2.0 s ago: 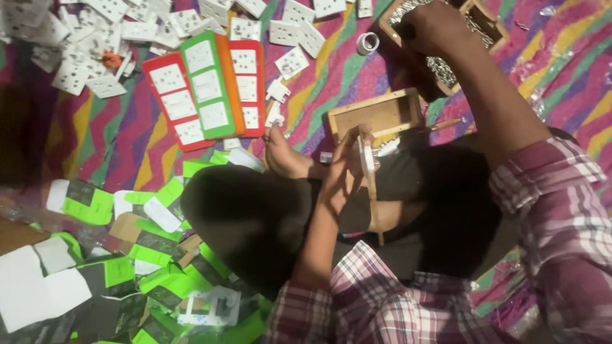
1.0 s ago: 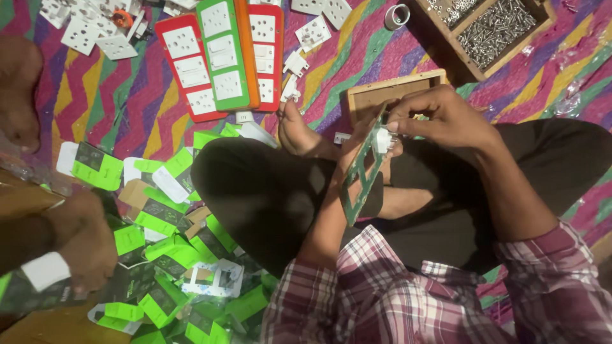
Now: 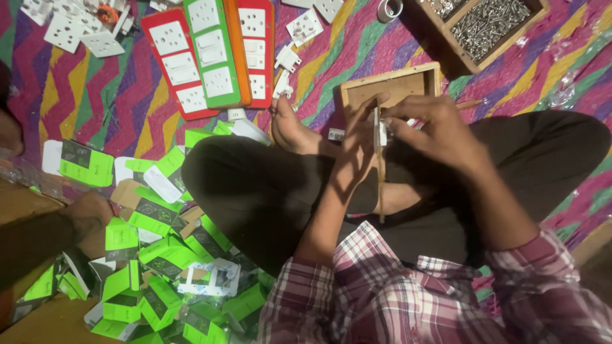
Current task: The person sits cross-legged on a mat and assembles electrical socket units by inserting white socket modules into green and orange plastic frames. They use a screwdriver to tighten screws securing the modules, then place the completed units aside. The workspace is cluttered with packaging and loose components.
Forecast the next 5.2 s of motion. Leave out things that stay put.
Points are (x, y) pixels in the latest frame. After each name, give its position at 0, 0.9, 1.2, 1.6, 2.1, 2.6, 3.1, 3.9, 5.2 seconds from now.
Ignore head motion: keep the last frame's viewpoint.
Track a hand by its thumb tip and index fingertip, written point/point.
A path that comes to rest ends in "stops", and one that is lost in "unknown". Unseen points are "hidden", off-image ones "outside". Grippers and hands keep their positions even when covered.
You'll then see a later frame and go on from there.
dark green frame with white socket module: (380, 161) (382, 149) (387, 158) (399, 161) (391, 160) (413, 131) (434, 148) (373, 69) (382, 72)
left hand: (376, 125)/(382, 102) (364, 110)/(366, 93) (369, 117)/(372, 94) (375, 122)/(377, 97) (382, 122)/(384, 99) (386, 120)/(381, 94) (401, 160)/(410, 120) (382, 111)/(367, 96) (379, 116)/(360, 100)
right hand: (391, 124)/(387, 117) (383, 102)/(378, 119) (385, 108)/(379, 116) (392, 113)/(383, 122) (392, 114)/(390, 122) (392, 117)/(385, 124) (393, 116)/(391, 111) (445, 77)/(446, 67) (389, 123)/(387, 112)

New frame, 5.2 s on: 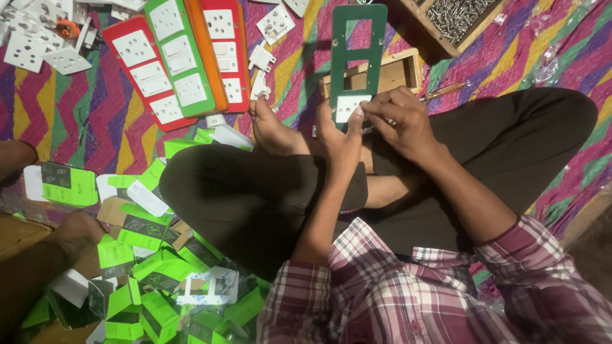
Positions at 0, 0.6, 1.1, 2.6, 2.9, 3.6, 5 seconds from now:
dark green frame with white socket module: (357, 65) (351, 64) (359, 63) (375, 77) (406, 95) (400, 104) (401, 109)
left hand: (358, 110)/(337, 95) (354, 111)/(333, 96) (361, 111)/(339, 93) (329, 97)/(341, 86) (352, 102)/(366, 96) (371, 111)/(380, 117) (379, 118)/(385, 110)

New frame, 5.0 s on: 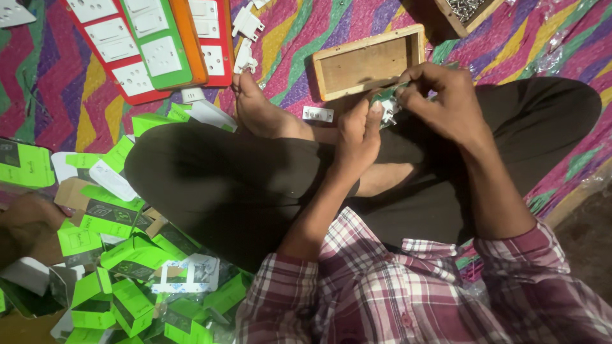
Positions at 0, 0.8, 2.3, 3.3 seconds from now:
dark green frame with white socket module: (402, 94) (406, 90) (411, 100) (411, 103)
left hand: (378, 103)/(383, 93) (374, 98)/(378, 102) (389, 131)/(388, 110) (390, 131)/(391, 112)
right hand: (403, 89)/(403, 81) (391, 94)/(405, 81) (404, 125)/(403, 124) (406, 124)/(406, 124)

